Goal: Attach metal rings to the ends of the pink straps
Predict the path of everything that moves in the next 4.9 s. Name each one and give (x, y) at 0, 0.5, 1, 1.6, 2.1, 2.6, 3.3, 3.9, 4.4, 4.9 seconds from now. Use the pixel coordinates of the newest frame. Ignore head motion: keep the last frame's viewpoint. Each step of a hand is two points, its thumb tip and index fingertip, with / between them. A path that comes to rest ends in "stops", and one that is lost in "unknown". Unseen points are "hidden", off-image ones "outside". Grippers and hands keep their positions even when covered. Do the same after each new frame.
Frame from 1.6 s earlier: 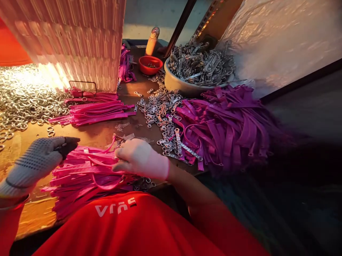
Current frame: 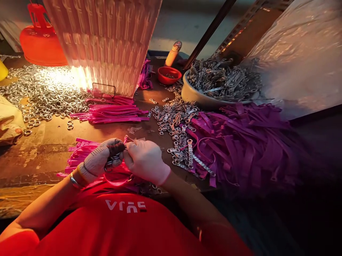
bunch of metal rings: (113, 159) (117, 136) hidden hidden hidden hidden (107, 154) (109, 164) (101, 162) (98, 168)
pink strap: hidden (122, 119) (113, 130) (109, 175) (109, 177) (106, 152) hidden hidden hidden hidden
metal ring clasp: (126, 146) (129, 136) (132, 127) (123, 143) (122, 148) hidden hidden hidden hidden hidden
metal ring clasp: hidden hidden hidden hidden hidden hidden (156, 114) (115, 150) (119, 148) (111, 153)
left hand: (126, 146)/(121, 152) (127, 129)/(127, 130) (131, 128)/(129, 131) (124, 153)/(118, 157) (122, 154)/(118, 161) (101, 142)/(105, 141) (117, 138)/(120, 141) (116, 147)/(118, 152) (109, 157)/(112, 149) (108, 158)/(109, 164)
right hand: (126, 150)/(129, 153) (140, 115)/(138, 119) (135, 126)/(131, 126) (126, 144)/(125, 142) (127, 153)/(126, 149) (148, 142)/(148, 144) (157, 118)/(154, 118) (117, 153)/(111, 147) (121, 149)/(121, 142) (112, 156)/(110, 147)

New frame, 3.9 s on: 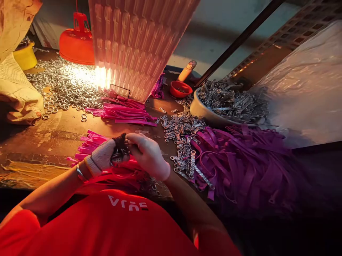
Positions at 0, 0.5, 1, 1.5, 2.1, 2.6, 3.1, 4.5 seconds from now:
bunch of metal rings: (119, 154) (113, 150) (110, 155) (114, 156) hidden hidden hidden (125, 134)
pink strap: hidden hidden hidden hidden hidden (132, 138) (121, 151) hidden
metal ring clasp: (127, 142) (131, 140) (123, 144) (127, 151) (147, 139) (159, 133) hidden hidden
left hand: (128, 139)/(129, 145) (122, 146)/(125, 141) (121, 147)/(119, 153) (124, 152)/(121, 158) unknown
right hand: (129, 144)/(124, 138) (133, 141)/(134, 136) (124, 146)/(123, 139) (126, 153)/(130, 156) unknown

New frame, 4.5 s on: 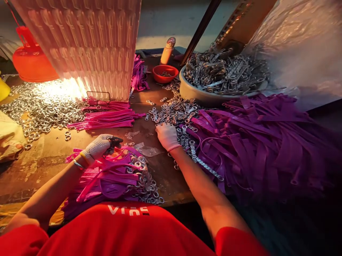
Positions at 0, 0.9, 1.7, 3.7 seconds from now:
left hand: (119, 143)/(121, 145) (101, 157)/(108, 153) (110, 182)/(111, 177) (129, 131)/(129, 127)
right hand: (157, 129)/(157, 130) (126, 152)/(125, 155) (105, 171)/(95, 168) (139, 141)/(134, 140)

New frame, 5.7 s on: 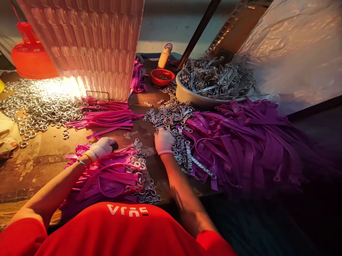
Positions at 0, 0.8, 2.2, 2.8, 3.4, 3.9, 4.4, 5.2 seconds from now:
bunch of metal rings: hidden (107, 158) (105, 158) (104, 156) (99, 152) (92, 150) (85, 156) hidden
pink strap: hidden hidden hidden hidden (110, 132) (106, 153) (106, 177) (104, 177)
metal ring clasp: hidden (115, 145) (115, 150) (114, 146) (113, 157) (112, 169) (106, 149) (104, 149)
right hand: (156, 133)/(160, 132) (116, 148)/(111, 141) (119, 150)/(112, 146) (114, 149)/(119, 155) (123, 130)/(126, 132) (113, 170)/(121, 176) (108, 150)/(103, 147) (106, 151)/(107, 151)

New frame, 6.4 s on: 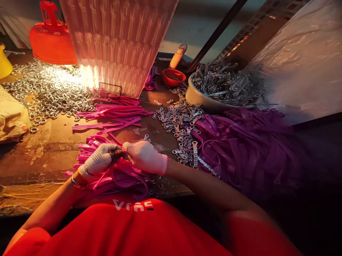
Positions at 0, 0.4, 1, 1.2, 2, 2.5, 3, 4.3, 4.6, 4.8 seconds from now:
bunch of metal rings: (115, 155) (112, 151) (108, 147) (106, 145) (116, 149) (115, 157) (113, 157) (92, 146) (99, 143) (103, 141)
pink strap: (128, 167) (129, 170) (121, 145) (125, 143) hidden hidden hidden hidden hidden hidden
metal ring clasp: hidden hidden hidden hidden (152, 129) (127, 145) (126, 142) hidden hidden (135, 132)
left hand: (126, 151)/(120, 159) (127, 153)/(121, 161) (101, 144)/(106, 139) (116, 135)/(118, 140) (120, 130)/(129, 140) (124, 143)/(124, 149) (125, 143)/(122, 150) (97, 131)/(99, 134) unknown
right hand: (126, 154)/(126, 150) (125, 156)/(126, 150) (135, 150)/(140, 146) (141, 146)/(143, 144) (154, 129)/(151, 128) (131, 146)/(125, 137) (126, 144)/(125, 146) (117, 132)/(119, 134) (126, 133)/(127, 135) (135, 132)/(133, 133)

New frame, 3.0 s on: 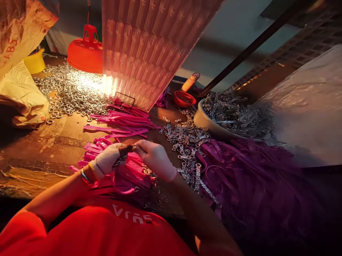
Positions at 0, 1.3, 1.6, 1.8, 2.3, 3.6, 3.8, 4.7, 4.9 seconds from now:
bunch of metal rings: (120, 159) (101, 144) (108, 143) (112, 142) (124, 140) (125, 146) (125, 146) (131, 152) (133, 157)
metal ring clasp: (134, 147) hidden hidden (142, 140) (136, 136) hidden hidden hidden hidden
metal ring clasp: hidden hidden hidden hidden hidden hidden (165, 126) (148, 143) (143, 147)
left hand: (133, 147)/(129, 154) (108, 132)/(109, 135) unknown
right hand: (133, 148)/(132, 151) (124, 137)/(126, 139) (133, 139)/(133, 142) (142, 140)/(140, 141) (138, 138)/(134, 136) (148, 141)/(150, 143) (163, 127)/(164, 129) (150, 144)/(146, 141) (144, 149)/(139, 151)

